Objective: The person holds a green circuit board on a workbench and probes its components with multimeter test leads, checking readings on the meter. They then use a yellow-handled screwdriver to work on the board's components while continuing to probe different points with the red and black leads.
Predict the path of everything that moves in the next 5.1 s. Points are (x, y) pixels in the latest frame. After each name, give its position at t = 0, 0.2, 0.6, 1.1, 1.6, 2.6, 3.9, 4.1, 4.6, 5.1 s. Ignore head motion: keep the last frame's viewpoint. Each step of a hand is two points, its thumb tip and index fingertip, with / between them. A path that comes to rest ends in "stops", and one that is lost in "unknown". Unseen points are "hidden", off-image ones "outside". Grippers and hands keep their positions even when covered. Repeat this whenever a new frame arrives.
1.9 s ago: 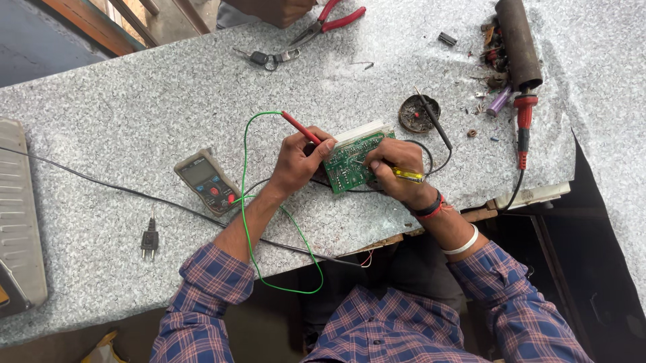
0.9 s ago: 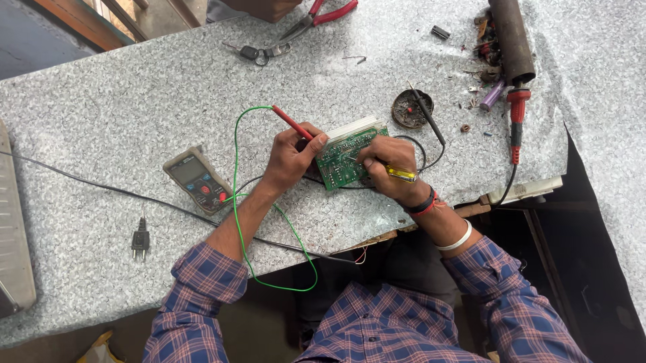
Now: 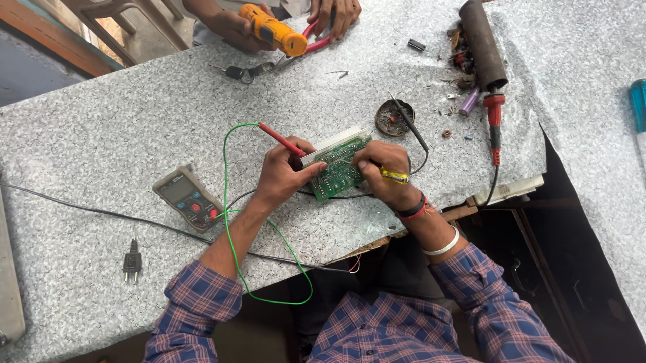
red test probe with green lead: (283, 140) (281, 139) (277, 141) (267, 143) (272, 142) (267, 135) (282, 136) stops
yellow-handled screwdriver: (381, 171) (381, 171) (375, 172) (364, 175) (367, 173) (387, 165) (381, 167) stops
right hand: (363, 163)/(358, 164) (361, 162)/(356, 164) (355, 165)/(351, 166) (348, 168)/(342, 167) (349, 167)/(345, 166) (366, 151)/(362, 151) (361, 158)/(358, 157) (362, 158)/(358, 157) (358, 159)/(356, 159) (358, 161)/(355, 161)

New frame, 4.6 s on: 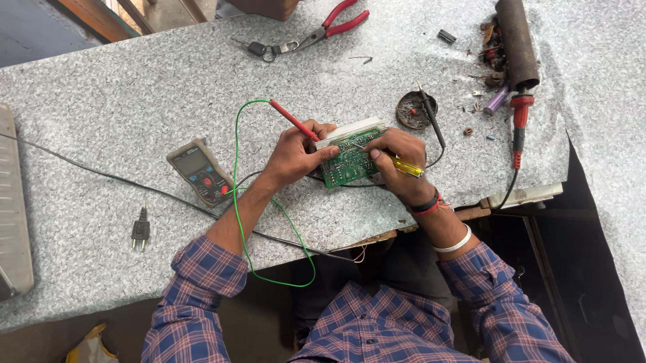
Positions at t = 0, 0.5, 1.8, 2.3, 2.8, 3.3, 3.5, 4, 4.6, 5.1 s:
red test probe with green lead: (295, 120) (294, 121) (291, 115) (285, 115) (270, 120) (314, 160) (312, 159) (314, 159) (311, 164) (320, 167)
yellow-handled screwdriver: (395, 162) (393, 163) (392, 163) (391, 163) (395, 154) (381, 166) (375, 167) (378, 162) (376, 171) (380, 170)
left hand: (336, 152)/(321, 145) (336, 152)/(320, 145) (319, 123)/(328, 131) (309, 119)/(320, 133) (295, 113)/(308, 123) (345, 170)/(343, 159) (343, 164)/(338, 156) (348, 161)/(349, 150) (349, 165)/(344, 158) (359, 171)/(353, 161)
right hand: (372, 151)/(370, 151) (372, 152)/(370, 152) (374, 153)/(370, 153) (372, 152)/(370, 152) (378, 140)/(376, 132) (354, 166)/(362, 157) (350, 169)/(358, 159) (358, 156)/(363, 154) (355, 160)/(357, 156) (360, 162)/(363, 158)

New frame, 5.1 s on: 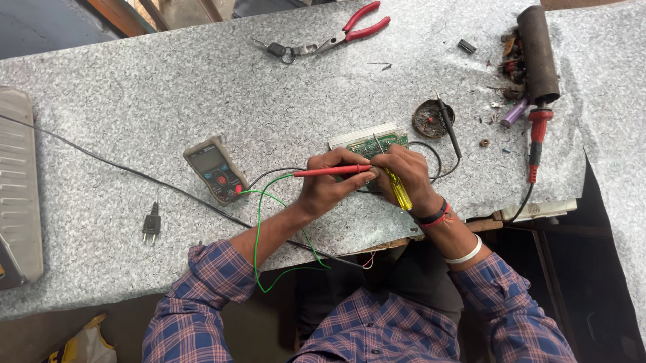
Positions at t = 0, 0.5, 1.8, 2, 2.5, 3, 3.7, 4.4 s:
left hand: (371, 177)/(365, 166) (368, 175)/(363, 166) (368, 178)/(360, 172) (371, 180)/(364, 172) (369, 179)/(367, 169) (367, 182)/(364, 171) (344, 163)/(344, 164) (341, 159)/(339, 171)
right hand: (372, 167)/(376, 164) (373, 171)/(376, 164) (369, 180)/(373, 170) (372, 176)/(375, 168) (374, 171)/(377, 165) (369, 176)/(374, 169) (367, 164)/(372, 157) (363, 174)/(368, 165)

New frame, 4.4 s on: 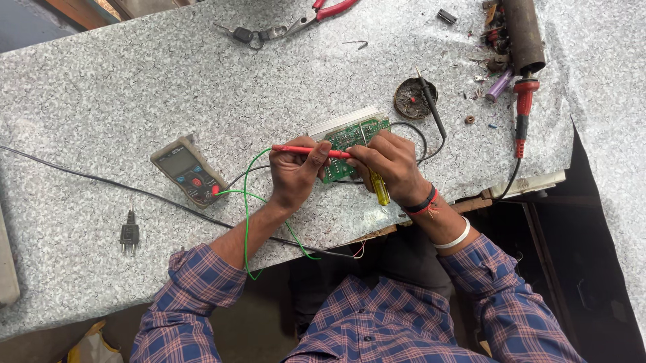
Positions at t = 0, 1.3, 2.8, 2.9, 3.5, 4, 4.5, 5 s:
red test probe with green lead: (310, 151) (311, 143) (268, 122) (265, 125) (281, 126) (306, 132) (310, 134) (309, 113)
yellow-handled screwdriver: (372, 170) (377, 159) (379, 153) (375, 156) (380, 147) (374, 136) (374, 140) (378, 121)
left hand: (325, 147)/(323, 159) (327, 144)/(327, 146) (279, 114)/(287, 103) (278, 118)/(285, 104) (299, 120)/(305, 113) (331, 137)/(331, 122) (344, 148)/(339, 126) (335, 115)/(337, 111)
right hand: (349, 161)/(352, 152) (353, 146)/(358, 143) (356, 140)/(360, 140) (351, 142)/(356, 141) (360, 133)/(364, 130) (352, 135)/(356, 119) (351, 139)/(354, 126) (349, 130)/(355, 111)

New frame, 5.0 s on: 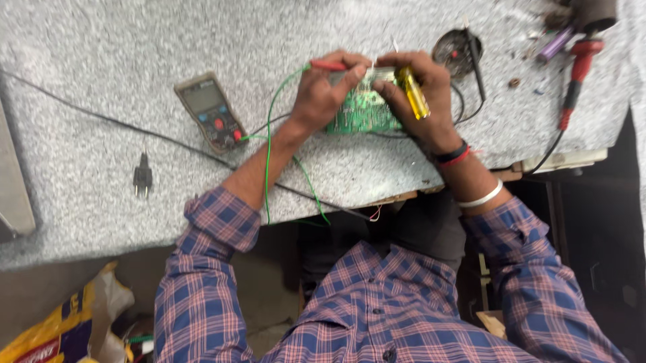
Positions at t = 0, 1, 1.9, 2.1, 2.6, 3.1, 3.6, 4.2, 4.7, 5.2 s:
green circuit board: (367, 102) (375, 102) (346, 90) (345, 90) (347, 99) (344, 100) (345, 100) (353, 100) (355, 103) (351, 106)
red test probe with green lead: (333, 67) (337, 69) (306, 50) (303, 49) (304, 59) (299, 60) (298, 61) (311, 67) (308, 70) (305, 72)
yellow-handled screwdriver: (408, 81) (447, 70) (394, 38) (398, 44) (400, 51) (407, 45) (403, 41) (407, 43) (416, 43) (414, 44)
left hand: (361, 70)/(364, 66) (364, 68)/(365, 68) (341, 45)/(328, 53) (340, 47)/(328, 57) (340, 57)/(330, 68) (338, 60)/(328, 71) (339, 59)/(331, 70) (349, 64)/(344, 71) (348, 69)/(343, 75) (346, 69)/(342, 74)
right hand: (376, 88)/(384, 67) (418, 66)/(408, 71) (366, 38)/(359, 51) (375, 48)/(366, 53) (377, 53)/(369, 60) (382, 45)/(365, 50) (378, 44)/(359, 53) (379, 42)/(362, 47) (390, 37)/(375, 47) (388, 35)/(371, 49)

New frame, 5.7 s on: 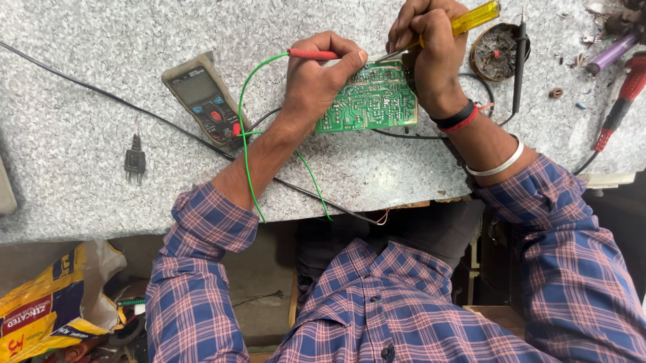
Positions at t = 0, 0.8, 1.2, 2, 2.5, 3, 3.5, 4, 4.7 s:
yellow-handled screwdriver: (446, 30) (446, 30) (427, 29) (424, 19) (434, 18) (451, 12) (450, 13) (448, 16) (442, 18)
left hand: (364, 56)/(359, 60) (364, 55)/(358, 62) (357, 57)/(355, 62) (349, 48)/(346, 61) (348, 47)/(345, 62) (356, 44)/(353, 61) (357, 42)/(353, 61) (354, 44)/(351, 61) (351, 45)/(349, 62)
right hand: (419, 15)/(402, 33) (423, 9)/(406, 16) (402, 1)/(384, 11) outside/(379, 14) outside/(389, 11) outside/(404, 6) outside/(402, 3) outside/(398, 9) outside/(396, 11)

